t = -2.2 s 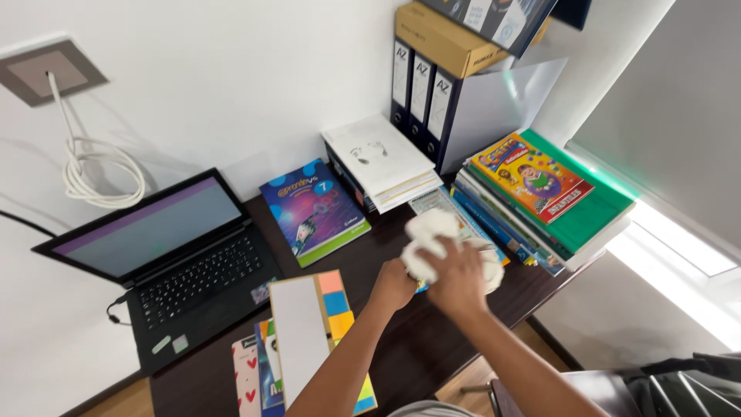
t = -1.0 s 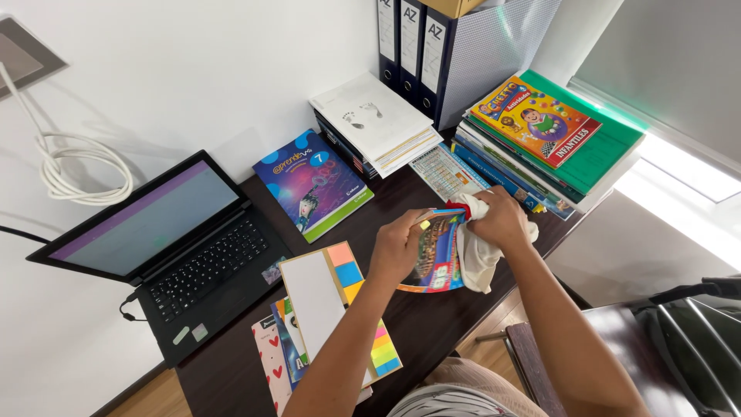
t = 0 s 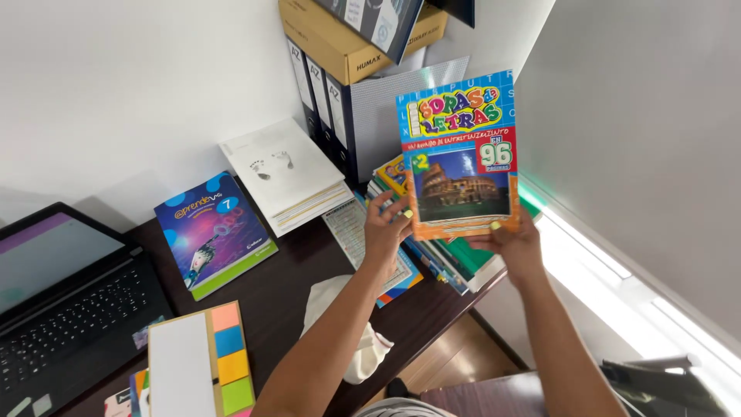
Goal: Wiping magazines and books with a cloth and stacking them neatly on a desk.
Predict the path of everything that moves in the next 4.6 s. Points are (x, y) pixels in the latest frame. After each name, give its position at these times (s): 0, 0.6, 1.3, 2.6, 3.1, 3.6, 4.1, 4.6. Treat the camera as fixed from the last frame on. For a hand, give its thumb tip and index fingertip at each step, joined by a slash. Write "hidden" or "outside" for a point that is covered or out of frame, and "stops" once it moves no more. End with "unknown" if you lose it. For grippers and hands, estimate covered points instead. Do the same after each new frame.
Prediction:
white cloth with colored trim: (347, 330) (347, 330) (347, 330) (347, 330) (347, 330) (347, 330) (334, 331) (272, 358)
Sopas de Letras puzzle magazine: (460, 158) (446, 188) (443, 194) (444, 192) (444, 193) (443, 192) (437, 184) (437, 184)
pink notebook with red hearts: (118, 405) (118, 405) (118, 405) (118, 405) (118, 405) (118, 405) (118, 405) outside
cardboard pad of colorful sticky notes: (199, 365) (199, 365) (199, 365) (199, 365) (199, 365) (199, 365) (196, 397) outside
left hand: (407, 216)/(390, 194) (383, 187)/(380, 171) (379, 182)/(382, 172) (375, 186)/(382, 170) (374, 188)/(383, 170) (373, 200)/(376, 178) (255, 333)/(249, 319) outside
right hand: (495, 227)/(503, 201) (499, 207)/(495, 190) (476, 223)/(488, 191) (446, 244)/(443, 227) (445, 245)/(443, 227) (439, 247)/(437, 222) (345, 371)/(316, 339) (281, 342)/(268, 320)

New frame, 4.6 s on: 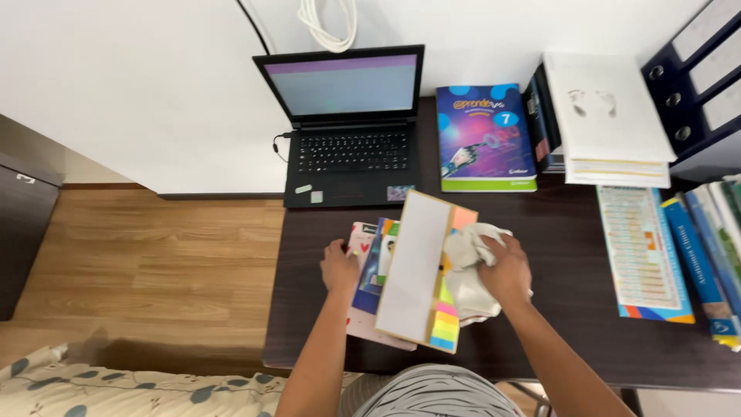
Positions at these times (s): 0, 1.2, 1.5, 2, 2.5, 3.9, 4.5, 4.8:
white cloth with colored trim: (477, 272) (459, 199) (473, 185) (503, 237) (504, 262) (513, 277) (509, 279) (483, 289)
pink notebook with red hearts: (364, 278) (375, 188) (380, 207) (400, 208) (394, 235) (461, 274) (451, 263) (473, 265)
left hand: (352, 254)/(342, 242) (401, 201)/(407, 184) (406, 206)/(411, 182) (400, 221)/(402, 193) (430, 219)/(429, 208) (424, 293)/(437, 247) (422, 298)/(436, 246) (426, 299)/(436, 249)
right hand: (483, 264)/(482, 238) (445, 209)/(455, 189) (455, 191)/(471, 163) (503, 207)/(518, 186) (501, 239)/(497, 214) (480, 277)/(492, 255) (479, 280)/(494, 255) (465, 306)/(460, 281)

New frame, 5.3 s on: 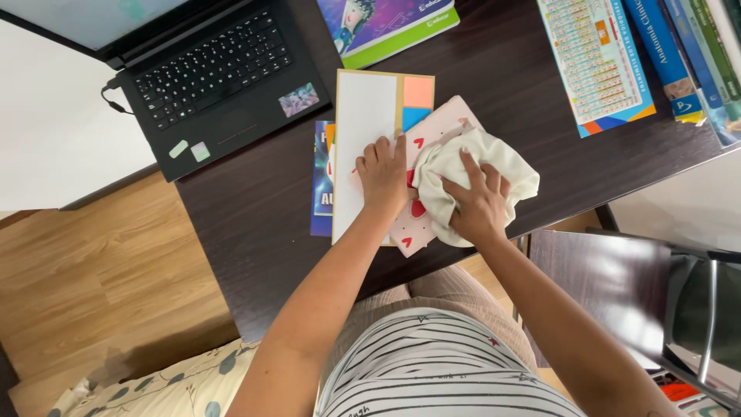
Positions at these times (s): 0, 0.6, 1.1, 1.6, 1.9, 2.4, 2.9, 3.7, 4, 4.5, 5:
white cloth with colored trim: (475, 183) (510, 182) (563, 153) (563, 142) (559, 136) (556, 150) (535, 164) (562, 156) (584, 147) (538, 162) (531, 162)
pink notebook with red hearts: (423, 180) (423, 197) (493, 207) (482, 189) (474, 177) hidden hidden (517, 165) (524, 193) hidden hidden
left hand: (413, 197)/(400, 141) (436, 171)/(422, 150) (485, 176)/(482, 157) (488, 181)/(487, 168) (476, 185)/(482, 160) (468, 202)/(475, 190) (464, 203)/(461, 194) (473, 196)/(484, 174) (494, 212)/(512, 168) (464, 193)/(470, 176) (441, 194)/(438, 188)
right hand: (449, 199)/(441, 183) (477, 196)/(479, 161) (535, 149)/(522, 113) (521, 182)/(503, 165) (526, 149)/(531, 157) (505, 181)/(512, 178) (463, 189)/(479, 192) (564, 130)/(607, 103) (562, 95)/(573, 107) (489, 162)/(495, 179) (465, 169)/(471, 183)

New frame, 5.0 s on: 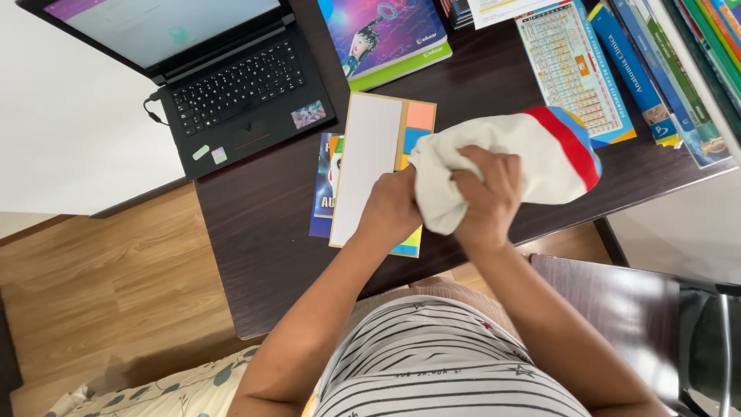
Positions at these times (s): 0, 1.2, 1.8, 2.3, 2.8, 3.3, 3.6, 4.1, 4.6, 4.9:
white cloth with colored trim: (504, 162) (523, 136) (551, 144) (614, 104) (464, 157) (485, 137) (453, 185) (470, 192) (495, 170) (492, 191)
pink notebook with red hearts: hidden hidden (503, 147) (450, 149) (425, 166) (427, 167) (436, 150) (434, 153) (403, 41) (558, 74)
left hand: (425, 193)/(423, 188) (464, 168)/(472, 164) (472, 139)/(466, 115) (411, 136)/(389, 103) (386, 154)/(376, 139) (385, 160)/(376, 144) (381, 156)/(378, 148) (377, 154)/(379, 146) (328, 17)/(342, 15) outside
right hand: (445, 168)/(451, 182) (491, 131)/(495, 139) (563, 115)/(579, 113) (572, 120)/(575, 94) (438, 181)/(440, 145) (453, 149)/(459, 123) (441, 225)/(423, 197) (458, 235)/(440, 201) (486, 154)/(492, 126) (607, 126)/(612, 108)

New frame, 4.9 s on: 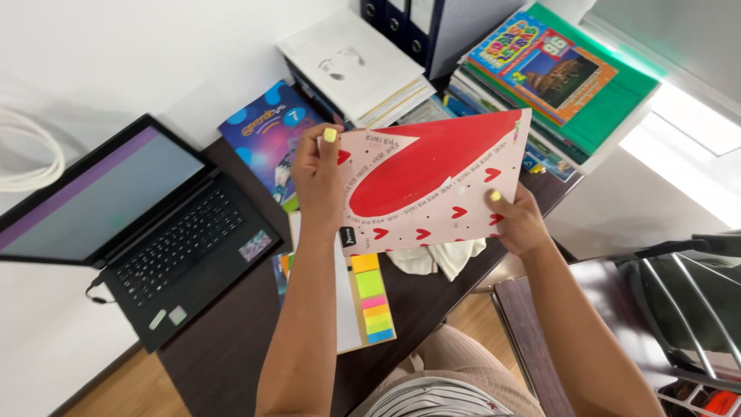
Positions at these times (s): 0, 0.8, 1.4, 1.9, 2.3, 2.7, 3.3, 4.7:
white cloth with colored trim: (438, 255) (438, 255) (438, 255) (438, 255) (438, 255) (438, 255) (438, 255) (393, 245)
pink notebook with red hearts: (431, 182) (565, 52) (545, 63) (542, 61) stops
blue and yellow paperback book: (281, 273) (281, 273) (281, 273) (281, 273) (281, 273) (281, 273) (281, 273) (317, 277)
left hand: (330, 132)/(342, 130) (472, 58)/(473, 46) (460, 59)/(462, 52) (459, 56)/(461, 48) (455, 58)/(457, 48) (455, 57)/(458, 48) (442, 141)/(430, 129) (315, 268)/(314, 273)
right hand: (485, 191)/(483, 177) (605, 78)/(628, 69) (559, 92)/(606, 77) (562, 124)/(568, 96) (565, 120)/(567, 95) (565, 119)/(566, 96) (517, 147)/(511, 127) (373, 255)/(377, 235)

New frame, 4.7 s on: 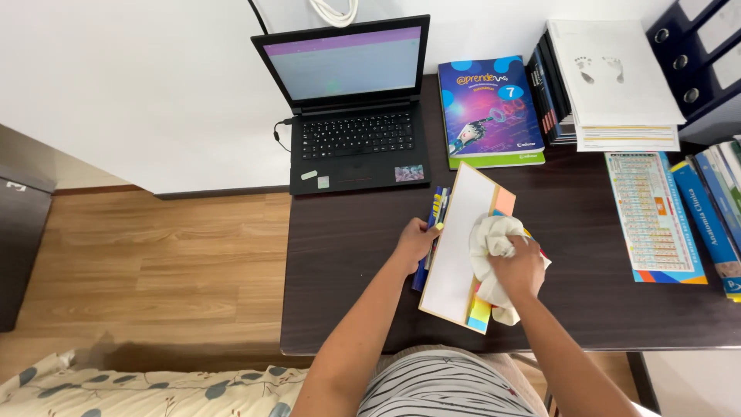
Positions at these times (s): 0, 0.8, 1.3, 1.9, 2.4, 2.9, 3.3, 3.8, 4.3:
white cloth with colored trim: (502, 261) (528, 196) (591, 200) (600, 220) (572, 198) (532, 239) (567, 237) (584, 239) (533, 238)
blue and yellow paperback book: (432, 235) (517, 193) (643, 167) (634, 228) (524, 252) (481, 219) (479, 210) (467, 188) (559, 195)
left hand: (438, 227)/(431, 231) (471, 178)/(503, 155) (498, 166)/(554, 152) (470, 186)/(536, 169) (514, 226)/(521, 185) (480, 220)/(481, 210) (465, 214)/(456, 209) (436, 192)/(446, 174) (468, 209)/(508, 192)
right hand: (491, 253)/(505, 240) (516, 196)/(517, 158) (536, 225)/(523, 196) (534, 228)/(520, 204) (528, 209)/(529, 166) (502, 241)/(518, 217) (550, 237)/(558, 220) (583, 258)/(577, 223) (493, 270)/(485, 240)

